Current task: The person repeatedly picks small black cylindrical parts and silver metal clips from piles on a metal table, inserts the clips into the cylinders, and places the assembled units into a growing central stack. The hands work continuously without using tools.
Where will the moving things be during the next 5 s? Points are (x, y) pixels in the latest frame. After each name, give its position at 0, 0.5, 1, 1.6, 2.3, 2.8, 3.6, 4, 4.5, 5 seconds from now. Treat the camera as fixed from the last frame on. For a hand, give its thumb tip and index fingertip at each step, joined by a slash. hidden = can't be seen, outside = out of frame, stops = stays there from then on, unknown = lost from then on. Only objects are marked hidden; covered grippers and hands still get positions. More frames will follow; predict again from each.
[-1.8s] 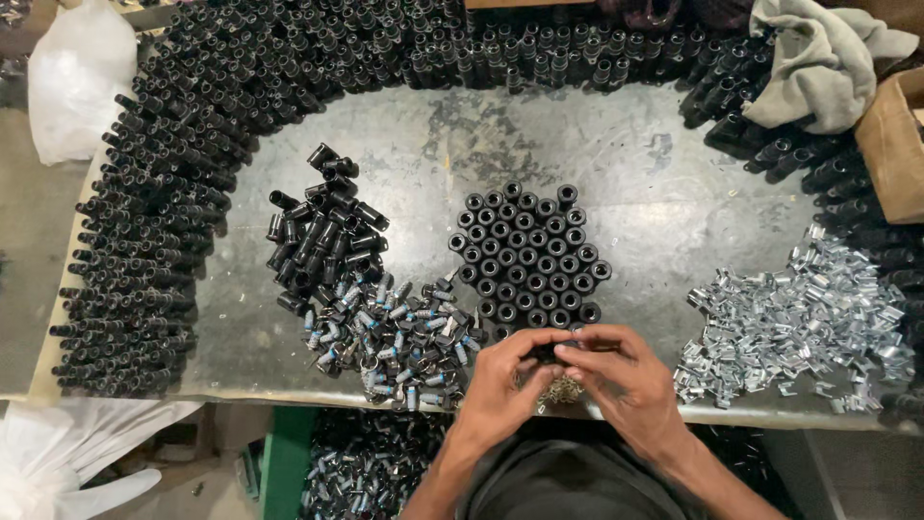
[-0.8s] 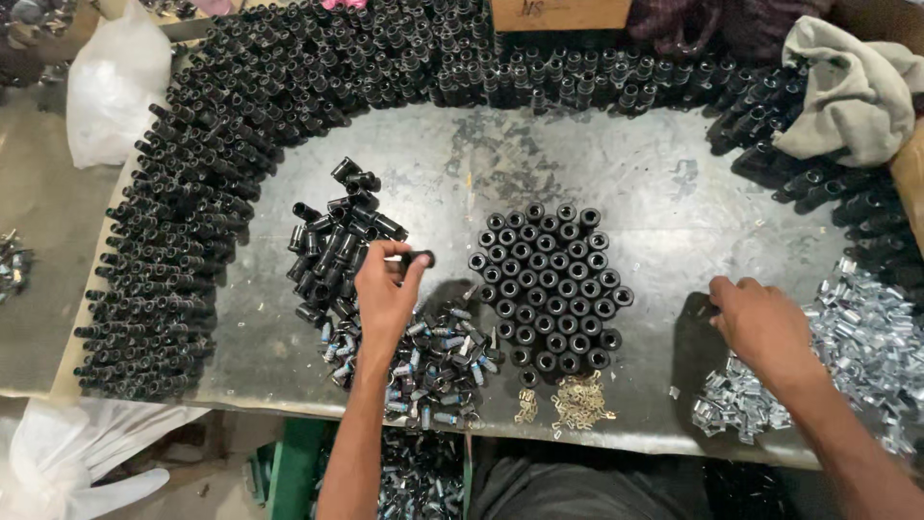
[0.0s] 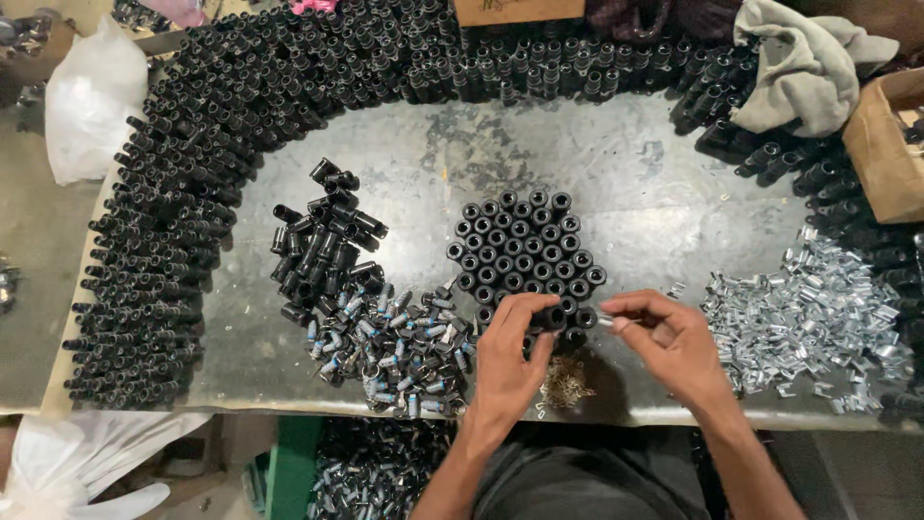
black cylindrical socket: (550, 318) (523, 311) (552, 324) (580, 340) (574, 340) (570, 344) (583, 358) (472, 175) (492, 195) (492, 195)
silver metal clip: hidden hidden (655, 362) (600, 339) (594, 345) (581, 339) hidden hidden hidden hidden
left hand: (547, 334)/(551, 297) (526, 328)/(528, 291) (548, 343)/(555, 305) (572, 357)/(583, 320) (567, 357)/(575, 320) (564, 361)/(577, 323) (578, 379)/(594, 347) (467, 190)/(481, 166) (342, 169)/(320, 150) (390, 209)/(384, 200)
right hand: (621, 327)/(609, 310) (641, 333)/(636, 318) (660, 356)/(663, 343) (607, 346)/(603, 328) (599, 350)/(600, 328) (596, 351)/(589, 332) (599, 382)/(592, 358) (671, 291)/(678, 274) (665, 309)/(663, 296) (662, 307)/(660, 292)

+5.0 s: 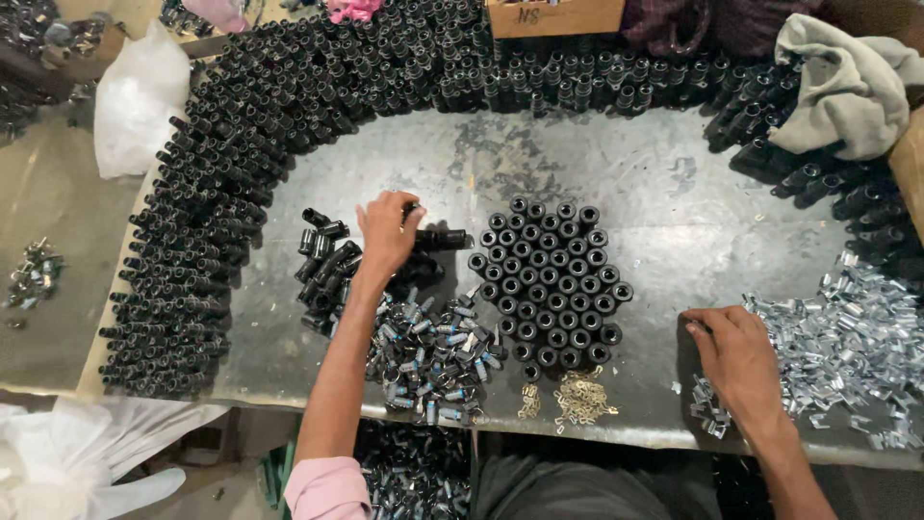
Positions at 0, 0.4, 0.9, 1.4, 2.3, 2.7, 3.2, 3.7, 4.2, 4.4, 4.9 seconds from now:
black cylindrical socket: hidden hidden (322, 267) (552, 347) (647, 296) (621, 260) stops
black cylindrical socket: hidden hidden (328, 389) (328, 389) (328, 389) (322, 369) (518, 403) (604, 364) (608, 381) (641, 300) (612, 242)
silver metal clip: hidden (690, 325) (702, 337) (589, 364) hidden hidden hidden hidden hidden hidden hidden
silver metal clip: hidden hidden hidden hidden hidden hidden (681, 347) (607, 360) hidden hidden hidden
left hand: (417, 215)/(411, 206) (351, 213)/(346, 208) (327, 266)/(327, 259) (558, 354)/(553, 324) (487, 363)/(477, 335) (319, 379)/(315, 362) (501, 395)/(525, 369) (584, 382)/(604, 342) (610, 405)/(607, 362) (555, 338)/(553, 312) (470, 263)/(477, 245)
right hand: (690, 327)/(688, 312) (690, 332)/(686, 316) (703, 338)/(704, 325) (603, 373)/(598, 357) (650, 311)/(658, 282) (696, 322)/(682, 301) (684, 353)/(676, 341) (623, 377)/(618, 361) (619, 405)/(619, 375) (653, 320)/(658, 293) (671, 258)/(671, 251)

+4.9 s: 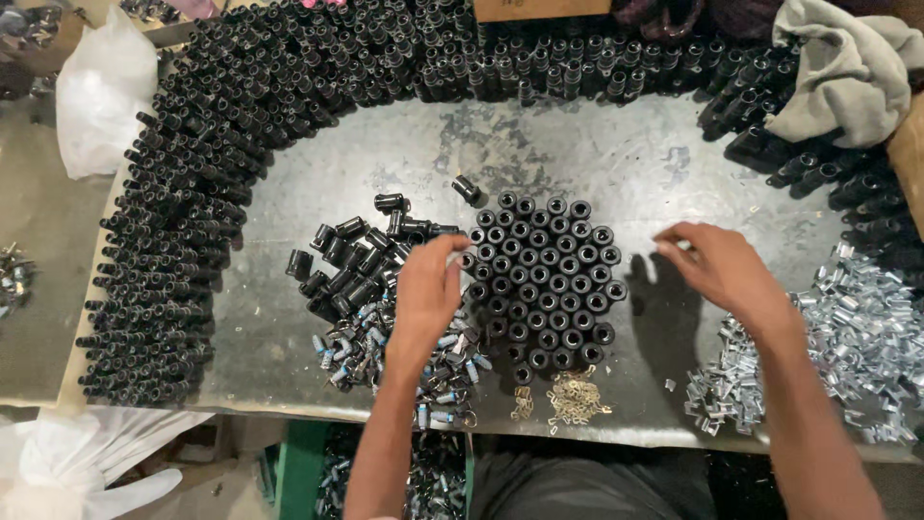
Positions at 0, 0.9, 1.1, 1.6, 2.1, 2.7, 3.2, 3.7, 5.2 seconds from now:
black cylindrical socket: (466, 189) (549, 338) (572, 345) (578, 357) (568, 369) (493, 203) (499, 198) (508, 205) (508, 205)
black cylindrical socket: (447, 238) (447, 238) (447, 238) (447, 238) (447, 238) (447, 238) (447, 238) (447, 238) (563, 379)
silver metal clip: hidden (687, 311) (683, 317) (590, 351) (572, 349) hidden hidden hidden hidden
left hand: (456, 262)/(463, 243) (547, 341)/(544, 312) (570, 351)/(558, 322) (563, 359)/(555, 340) (567, 371)/(565, 345) (463, 201)/(485, 178) (489, 207)/(497, 187) (481, 174)/(484, 177) (545, 386)/(560, 355)
right hand: (663, 250)/(663, 242) (703, 318)/(700, 301) (695, 319)/(689, 304) (596, 355)/(597, 335) (583, 374)/(579, 349) (675, 310)/(677, 297) (674, 312)/(675, 300) (676, 314)/(677, 300) (587, 424)/(584, 376)

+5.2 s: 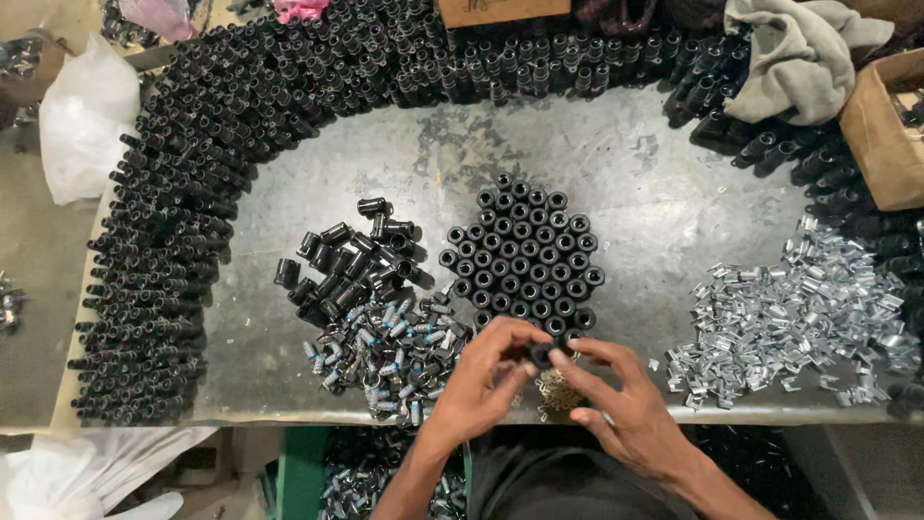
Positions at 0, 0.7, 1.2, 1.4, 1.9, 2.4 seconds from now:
black cylindrical socket: (541, 354) (469, 217) stops
black cylindrical socket: (404, 230) (409, 220) (436, 233) (496, 300) (538, 330) (427, 217)
silver metal clip: hidden hidden (671, 325) (637, 320) (546, 322) hidden
left hand: (530, 369)/(543, 337) (404, 224)/(416, 212) (447, 249)/(442, 216) (512, 307)/(502, 277) (529, 329)/(532, 305) (438, 225)/(427, 206)
right hand: (574, 404)/(567, 357) (662, 354)/(663, 341) (667, 331)/(677, 314) (639, 322)/(642, 306) (555, 328)/(553, 311) (647, 359)/(653, 334)

